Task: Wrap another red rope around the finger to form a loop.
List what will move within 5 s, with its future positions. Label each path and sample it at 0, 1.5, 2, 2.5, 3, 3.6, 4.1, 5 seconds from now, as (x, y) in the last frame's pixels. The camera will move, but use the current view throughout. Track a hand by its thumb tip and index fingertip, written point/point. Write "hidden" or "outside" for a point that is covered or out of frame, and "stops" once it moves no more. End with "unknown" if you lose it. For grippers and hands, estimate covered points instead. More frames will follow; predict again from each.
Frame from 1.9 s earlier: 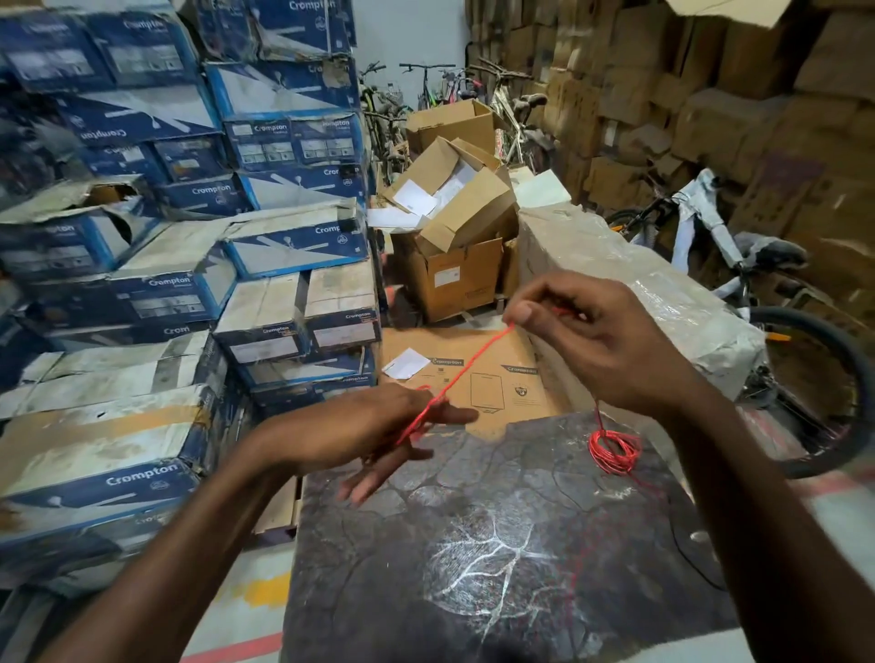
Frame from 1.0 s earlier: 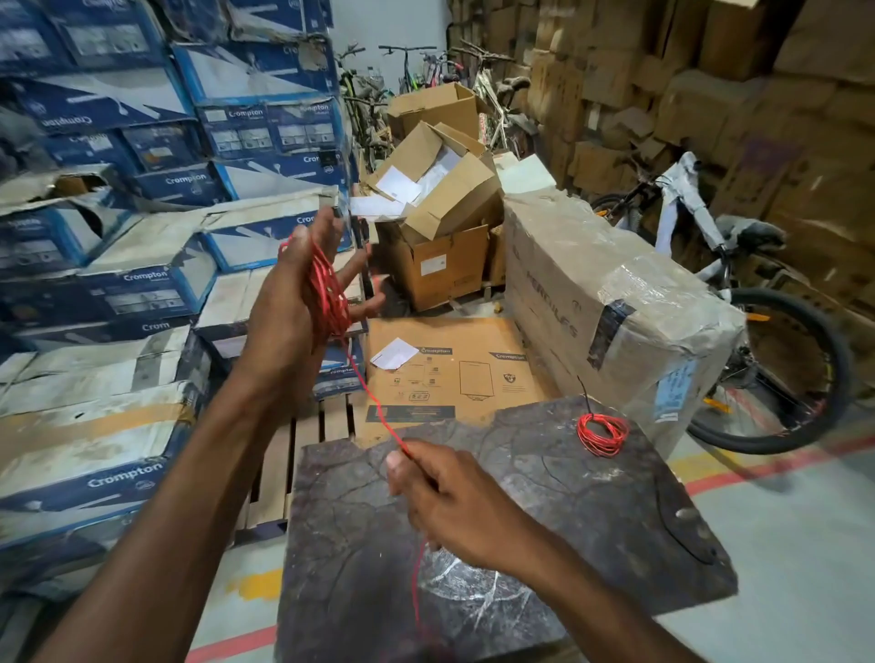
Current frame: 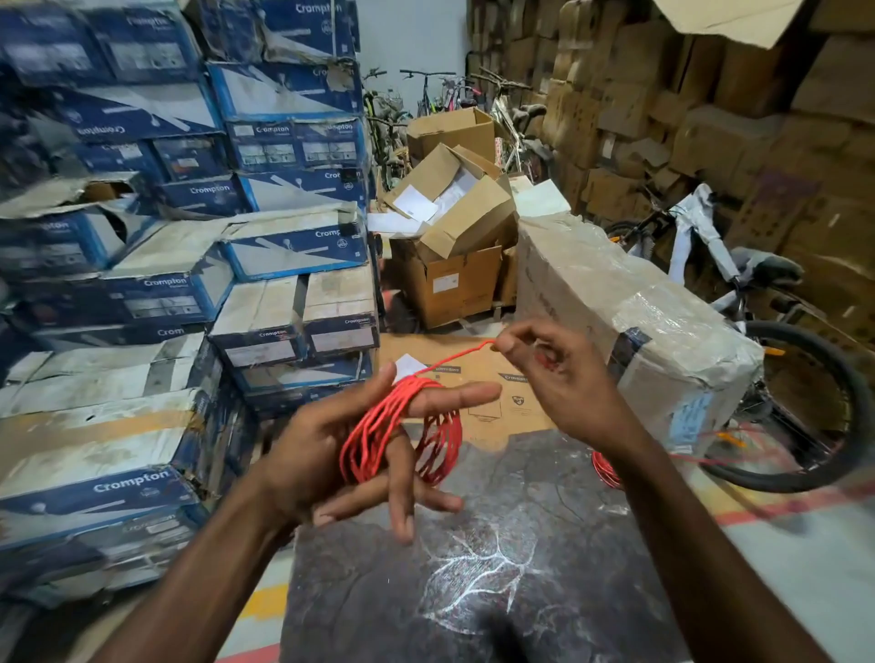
red rope: (399, 432) (426, 389) (413, 334) (475, 374) (482, 363) (497, 360) (488, 372) (547, 388)
left hand: (409, 374)/(496, 404) (432, 326)/(507, 333) (462, 333)/(471, 321) (475, 342)/(458, 412) (455, 314)/(450, 380) (460, 329)/(489, 365) (460, 332)/(472, 359) (518, 358)/(525, 375)
right hand: (499, 336)/(493, 345) (496, 413)/(488, 417) (492, 462)/(487, 467) (518, 334)/(504, 328) (510, 336)/(496, 353) (542, 310)/(530, 330) (525, 331)/(511, 346) (584, 392)/(576, 359)

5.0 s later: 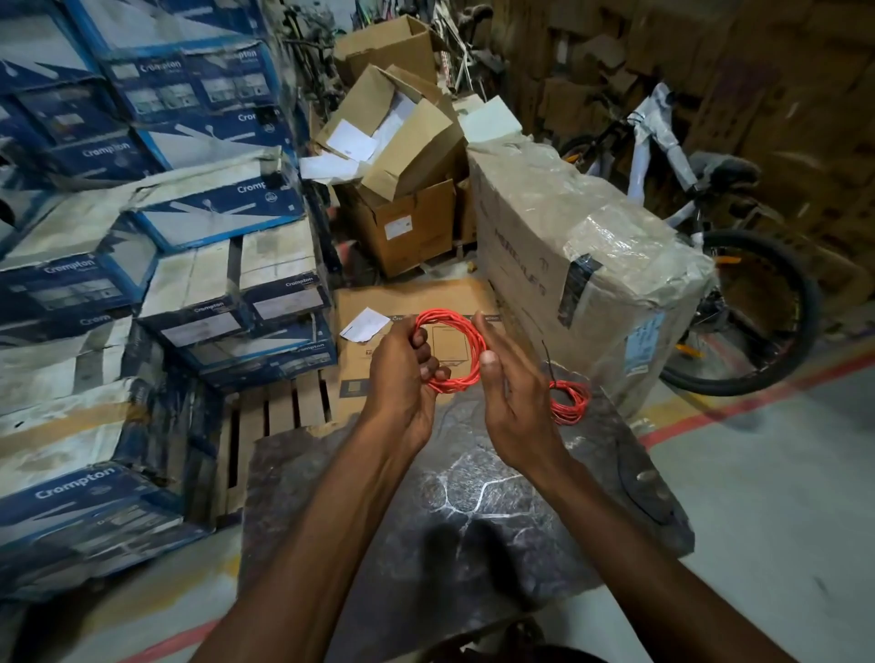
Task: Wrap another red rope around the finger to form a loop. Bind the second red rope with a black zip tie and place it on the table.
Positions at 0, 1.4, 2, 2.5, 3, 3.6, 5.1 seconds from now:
red rope: (447, 350) (538, 440) (535, 432) (507, 371) (493, 371) (488, 379) (472, 413)
black zip tie: (623, 488) (631, 477) (604, 449) (540, 391) (496, 345) (489, 349) (487, 360)
left hand: (416, 319)/(417, 340) (513, 424)/(519, 432) (508, 414)/(511, 421) (475, 346)/(479, 362) (454, 335)/(471, 347) (469, 321)/(482, 344) (456, 357)/(467, 381)
right hand: (487, 349)/(480, 312) (628, 479)/(636, 490) (610, 471)/(613, 473) (557, 409)/(551, 400) (516, 368)/(515, 348) (507, 374)/(506, 349) (526, 312)/(515, 310)

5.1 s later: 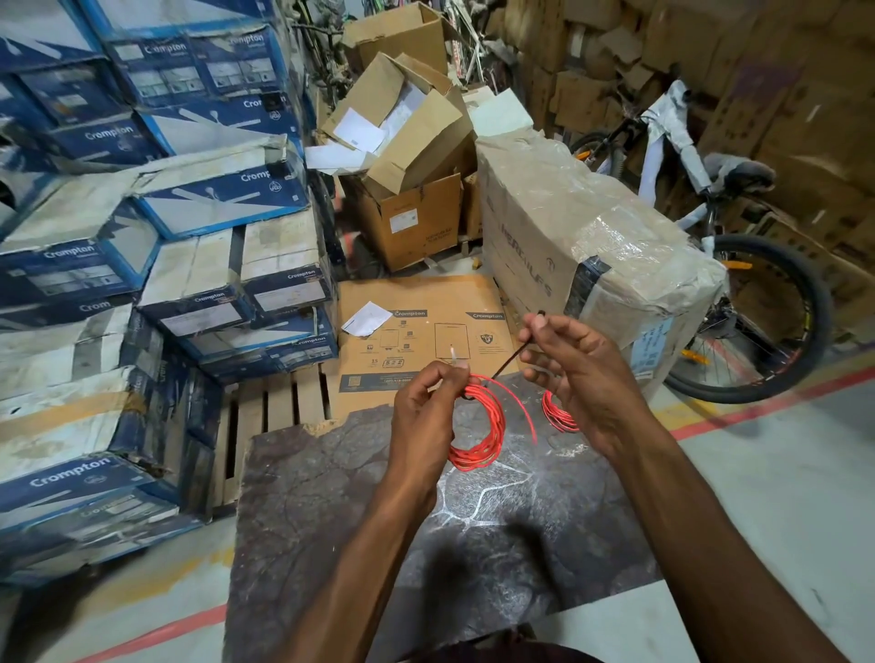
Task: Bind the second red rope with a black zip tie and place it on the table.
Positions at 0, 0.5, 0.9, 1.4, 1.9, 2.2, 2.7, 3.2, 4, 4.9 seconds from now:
red rope: (474, 427) (469, 423) (466, 406) (475, 412) (467, 422) (460, 420) (454, 417) (438, 430) (436, 453) (437, 449)
black zip tie: (492, 376) (479, 398) (468, 398) (468, 405) (460, 416) (457, 403) (450, 398) (444, 396) (445, 393) (448, 385)
left hand: (460, 366)/(470, 393) (469, 359)/(485, 379) (435, 350)/(464, 364) (443, 372)/(467, 378) (441, 370)/(447, 391) (438, 352)/(442, 376) (415, 350)/(434, 381) (420, 354)/(436, 378) (433, 374)/(445, 402) (437, 370)/(447, 397)
right hand: (534, 322)/(522, 319) (516, 346)/(508, 346) (525, 335)/(510, 344) (513, 328)/(501, 321) (496, 336)/(486, 326) (484, 337)/(477, 329) (482, 331)/(474, 327) (470, 358)/(460, 350) (456, 366)/(448, 357) (450, 364)/(439, 360)

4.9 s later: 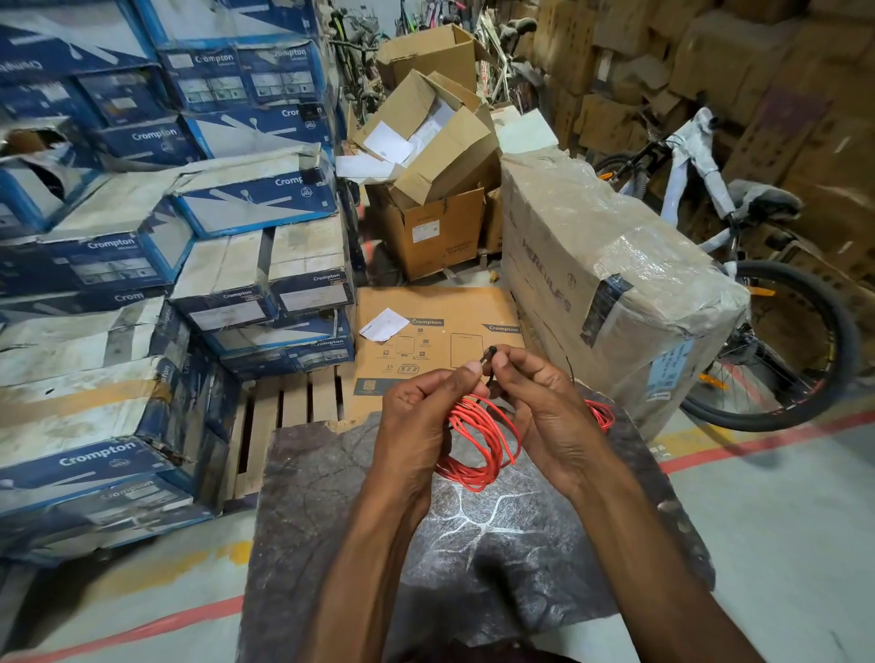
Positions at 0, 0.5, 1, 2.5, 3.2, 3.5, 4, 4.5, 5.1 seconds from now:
red rope: (477, 442) (480, 443) (479, 444) (487, 453) (484, 456) (483, 455) (480, 456) (483, 459) (488, 463)
black zip tie: (488, 381) (494, 383) (493, 383) (501, 391) (499, 394) (498, 393) (491, 392) (497, 394) (503, 400)
left hand: (479, 366)/(489, 392) (483, 369)/(494, 393) (484, 370)/(493, 394) (490, 377)/(499, 400) (488, 382)/(498, 405) (486, 380)/(494, 403) (485, 381)/(493, 403) (496, 376)/(502, 405) (501, 381)/(498, 398)
right hand: (491, 362)/(479, 358) (497, 361)/(488, 357) (495, 361)/(481, 356) (503, 370)/(494, 362) (503, 373)/(494, 364) (500, 374)/(494, 364) (509, 368)/(490, 368) (511, 360)/(507, 367) (526, 359)/(524, 372)

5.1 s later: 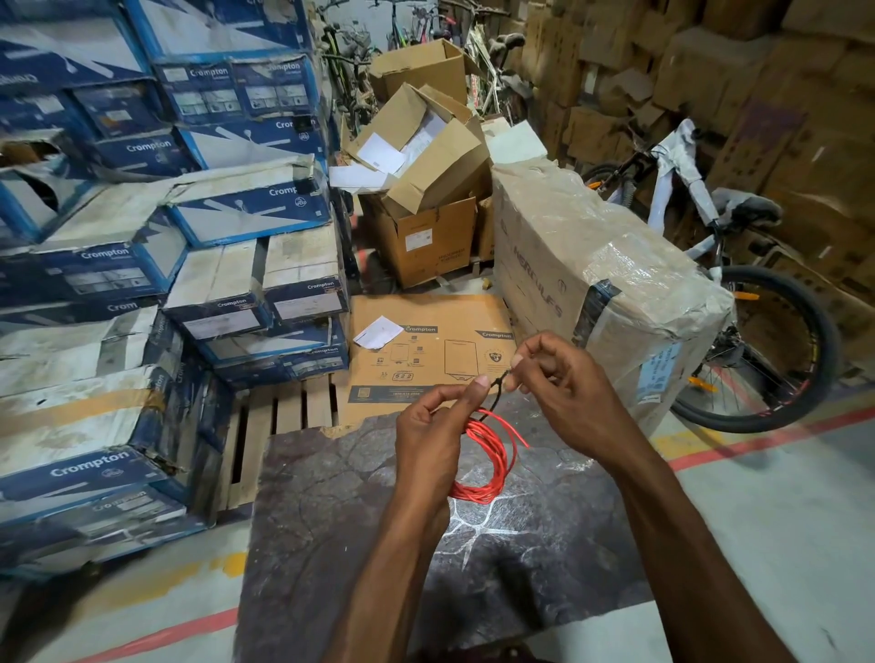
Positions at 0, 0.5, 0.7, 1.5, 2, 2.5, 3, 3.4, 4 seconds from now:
red rope: (480, 458) (492, 472) (498, 469) (505, 466) (503, 463) (507, 465) (517, 454) (531, 443) (524, 422)
black zip tie: (494, 398) (507, 393) (510, 390) (529, 374) (504, 382) (510, 365) (528, 357) (539, 341) (525, 335)
left hand: (490, 379)/(489, 395) (509, 407)/(504, 400) (515, 404)/(508, 391) (502, 421)/(505, 426) (493, 412)/(494, 417) (498, 418)/(494, 430) (513, 406)/(507, 417) (525, 387)/(518, 402) (514, 367)/(521, 367)
right hand: (515, 358)/(513, 371) (513, 373)/(524, 381) (509, 375)/(526, 387) (569, 309)/(561, 328) (518, 341)/(516, 332) (520, 320)/(515, 316) (547, 300)/(540, 297) (561, 292)/(555, 287) (553, 385)/(542, 357)

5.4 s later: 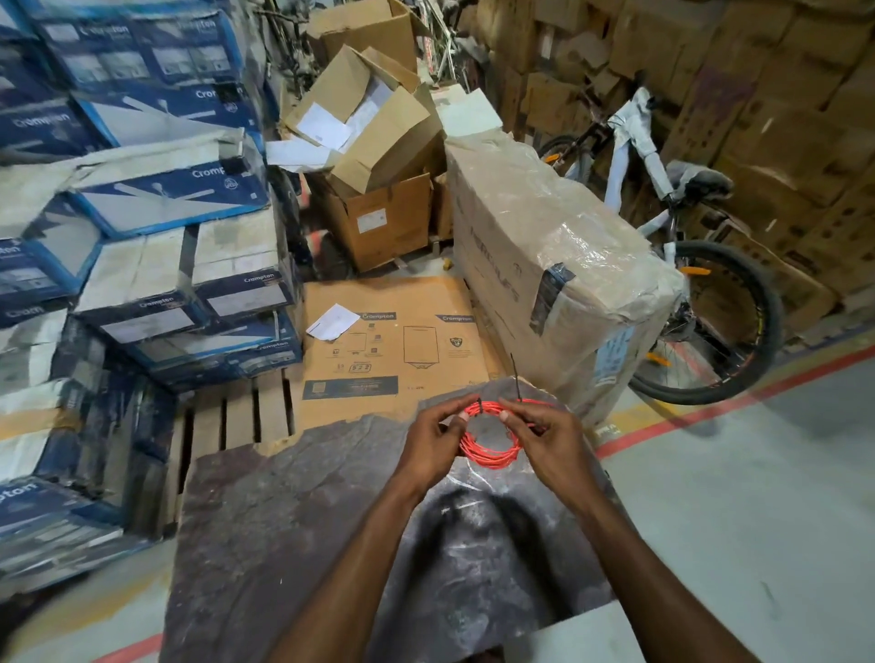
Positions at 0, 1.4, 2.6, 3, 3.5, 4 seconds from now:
left hand: (467, 413)/(480, 391) (467, 418)/(472, 411) (470, 428)/(454, 403) (472, 428)/(454, 405) (472, 427)/(454, 405) (462, 422)/(446, 394)

